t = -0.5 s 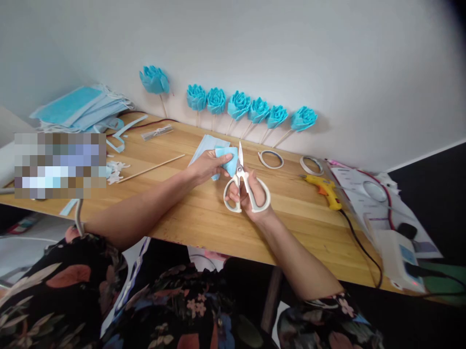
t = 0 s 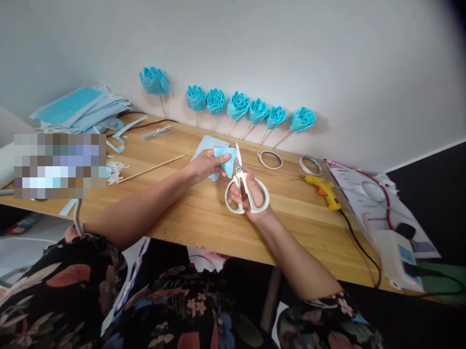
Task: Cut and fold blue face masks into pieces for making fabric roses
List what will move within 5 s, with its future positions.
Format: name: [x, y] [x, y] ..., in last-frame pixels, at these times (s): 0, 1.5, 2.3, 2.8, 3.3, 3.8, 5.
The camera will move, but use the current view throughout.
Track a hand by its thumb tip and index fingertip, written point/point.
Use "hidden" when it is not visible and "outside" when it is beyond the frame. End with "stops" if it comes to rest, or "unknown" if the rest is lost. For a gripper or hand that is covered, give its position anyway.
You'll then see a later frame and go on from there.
white-handled scissors: [242, 178] [244, 177] [300, 210] stops
folded blue mask piece: [226, 160] [227, 162] [234, 165] [238, 177] [242, 166] [242, 168] [245, 170]
left hand: [235, 155]/[231, 162] [237, 160]/[231, 165] [237, 168]/[242, 154] [238, 177]/[242, 151] [237, 163]/[237, 152] [236, 165]/[239, 153] [86, 171]/[69, 144]
right hand: [249, 170]/[234, 175] [253, 170]/[236, 176] [305, 213]/[305, 196] [236, 165]/[239, 167] [252, 158]/[252, 166] [248, 161]/[249, 169] [250, 162]/[255, 173]

